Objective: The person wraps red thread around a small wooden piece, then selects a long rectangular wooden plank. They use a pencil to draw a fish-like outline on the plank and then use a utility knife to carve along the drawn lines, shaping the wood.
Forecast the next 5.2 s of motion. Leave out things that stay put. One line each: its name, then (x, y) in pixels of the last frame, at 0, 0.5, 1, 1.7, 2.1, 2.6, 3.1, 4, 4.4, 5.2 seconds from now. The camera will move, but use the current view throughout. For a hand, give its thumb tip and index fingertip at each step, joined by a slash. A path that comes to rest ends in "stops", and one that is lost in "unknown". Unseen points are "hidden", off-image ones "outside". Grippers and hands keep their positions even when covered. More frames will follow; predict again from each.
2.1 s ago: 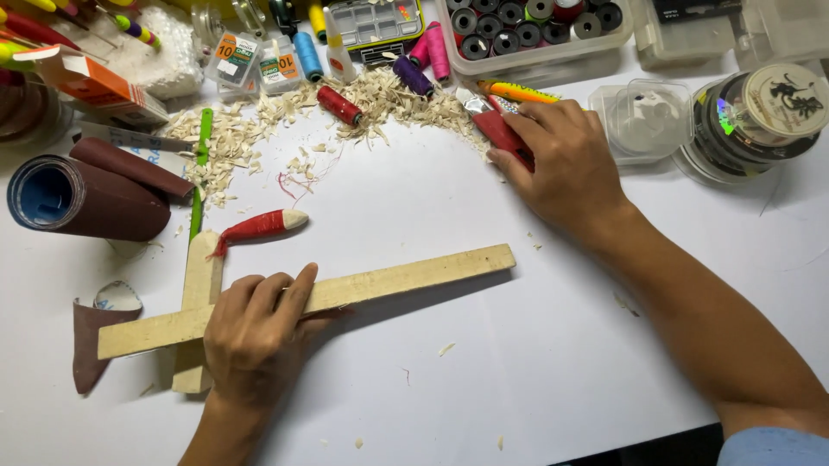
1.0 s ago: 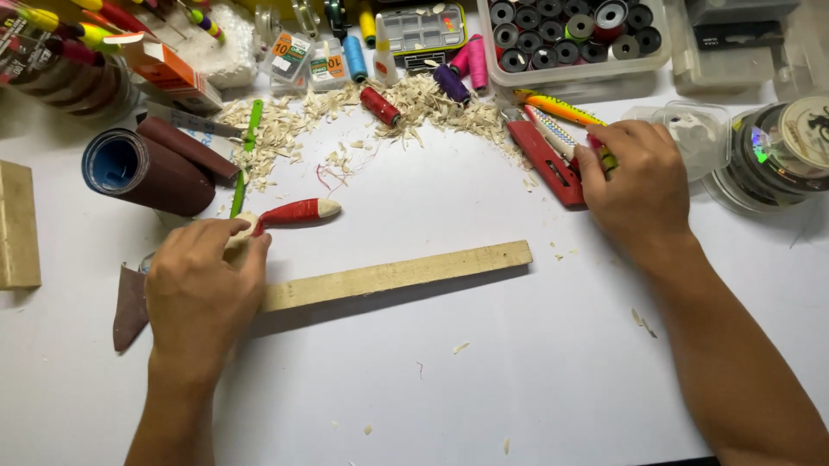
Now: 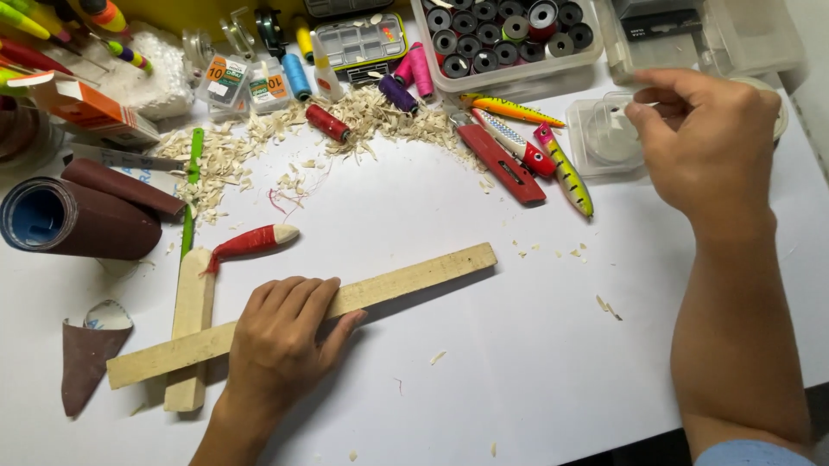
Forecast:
long rectangular wooden plank: (306, 312) (306, 312) (307, 313) (307, 311) (337, 340) (340, 315) stops
white pencil with black end: (500, 138) (500, 138) (506, 139) (563, 135) (604, 185) (574, 252) (507, 226) (479, 246) (475, 246) (484, 242)
left hand: (362, 310)/(335, 285) (359, 309)/(337, 284) (360, 309)/(336, 284) (358, 310)/(345, 281) (374, 323)/(364, 305) (383, 305)/(369, 269) (374, 295)/(360, 259) (400, 259)/(404, 244) stops
right hand: (638, 107)/(637, 76) (523, 151)/(521, 142) (529, 161)/(516, 160) (583, 138)/(608, 120) (694, 126)/(656, 146) (569, 181)/(564, 204) (481, 230)/(501, 228) (441, 243)/(448, 242) (440, 246)/(446, 242) (447, 233)/(458, 237)

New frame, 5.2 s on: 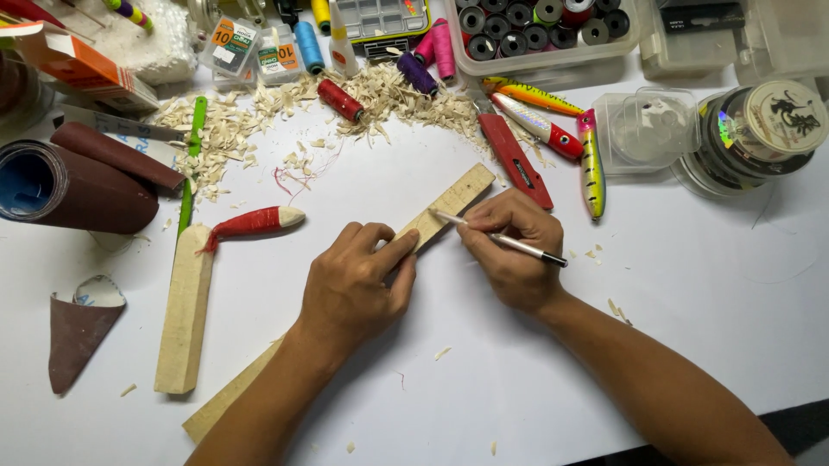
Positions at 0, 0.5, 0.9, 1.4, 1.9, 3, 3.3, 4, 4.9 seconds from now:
white pencil with black end: (500, 238) (505, 232) (514, 228) (517, 226) (542, 220) (486, 254) (491, 249) (484, 254) (500, 244)
right hand: (462, 227)/(473, 232) (469, 217)/(483, 226) (483, 205)/(494, 218) (488, 202)/(495, 217) (517, 194)/(525, 209) (445, 244)/(462, 248) (449, 238)/(469, 246) (444, 246)/(462, 250) (460, 231)/(478, 241)

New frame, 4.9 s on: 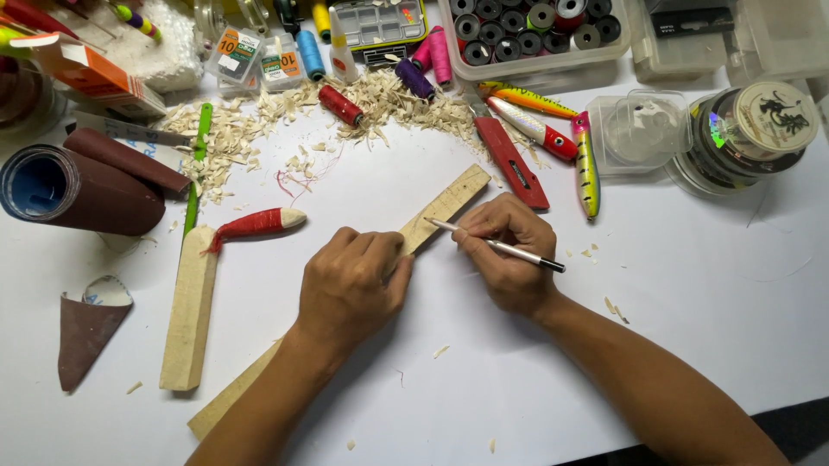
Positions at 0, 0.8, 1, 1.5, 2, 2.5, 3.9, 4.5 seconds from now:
long rectangular wooden plank: (342, 299) (436, 295) (465, 287) (544, 265) (545, 257) (557, 266) stops
white pencil with black end: (495, 243) (601, 227) (544, 282) (594, 263) (594, 267) (491, 368) (468, 375) (477, 375)
left hand: (406, 253)/(399, 245) (405, 287)/(427, 268) (455, 292)/(452, 279) (435, 306)/(449, 268) (401, 301)/(409, 268) (407, 343)/(404, 291) stops
right hand: (456, 231)/(473, 241) (557, 187)/(534, 188) (492, 295)/(492, 248) (565, 270)/(550, 246) (558, 266)/(547, 244) (467, 359)/(450, 365) (440, 360)/(449, 374) (454, 354)/(461, 369)

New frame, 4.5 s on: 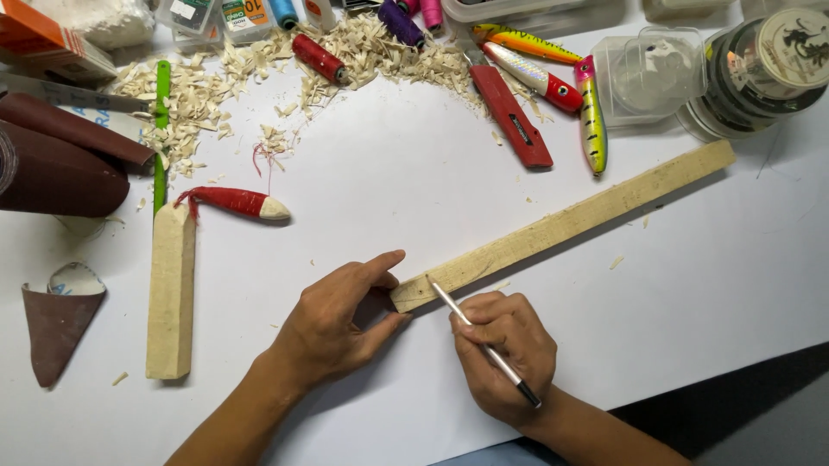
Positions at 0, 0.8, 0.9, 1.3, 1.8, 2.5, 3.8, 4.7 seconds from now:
white pencil with black end: (484, 343) (490, 342) (505, 336) (513, 334) (512, 335) (590, 303) (567, 317) (574, 311)
right hand: (459, 323)/(468, 338) (468, 321)/(475, 339) (483, 311)/(490, 332) (492, 309)/(495, 331) (490, 309)/(492, 331) (560, 280)/(572, 298) (535, 299)/(553, 313) (545, 292)/(559, 310)

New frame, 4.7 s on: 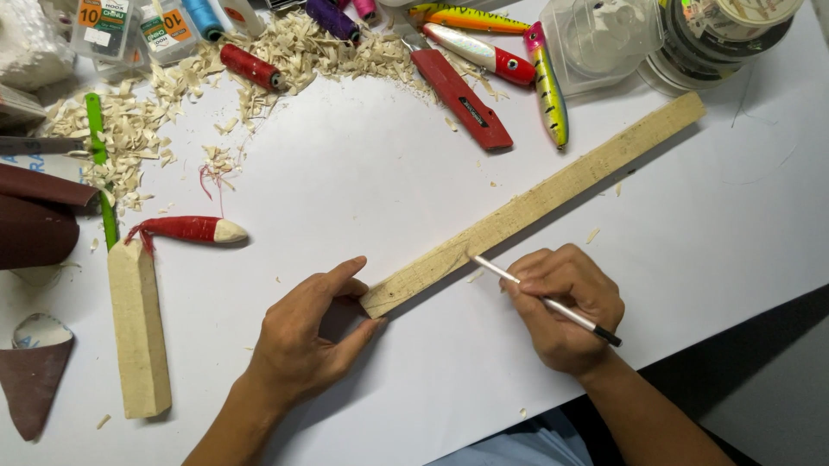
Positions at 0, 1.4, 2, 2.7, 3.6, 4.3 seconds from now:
white pencil with black end: (543, 298) (528, 324) (525, 326) (516, 332) (513, 333) (504, 334)
left hand: (375, 315)/(359, 266) (389, 323)/(377, 277) stops
right hand: (512, 281)/(527, 298) (502, 295)/(508, 311) (506, 296)/(505, 313) (490, 306)/(495, 321) (489, 305)/(494, 320) (477, 309)/(482, 325)

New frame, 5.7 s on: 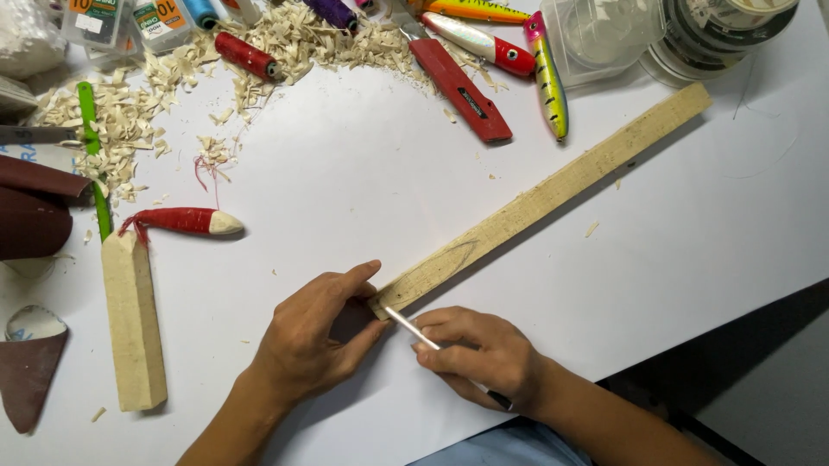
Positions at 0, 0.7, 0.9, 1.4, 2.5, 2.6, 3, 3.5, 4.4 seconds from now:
long rectangular wooden plank: (541, 201) (543, 201) (543, 201) (542, 201) (498, 244) stops
white pencil with black end: (447, 357) (449, 358) (467, 358) (471, 354) (319, 153) (287, 163) (246, 229) (81, 301) (85, 319)
left hand: (386, 314)/(376, 268) (384, 312)/(376, 270) (388, 316)/(376, 269) (382, 314)/(378, 270) (317, 309)/(336, 275) (333, 300)/(315, 267) (291, 269)/(282, 275) (126, 348)/(130, 374) (85, 359)/(83, 389)
right hand: (427, 352)/(423, 351) (423, 357)/(424, 362) (436, 345)/(445, 361) (441, 343)/(441, 348) (342, 139)/(323, 142) (311, 148)/(282, 141) (285, 203)/(255, 190) (450, 89)/(443, 68) (465, 102)/(453, 52)

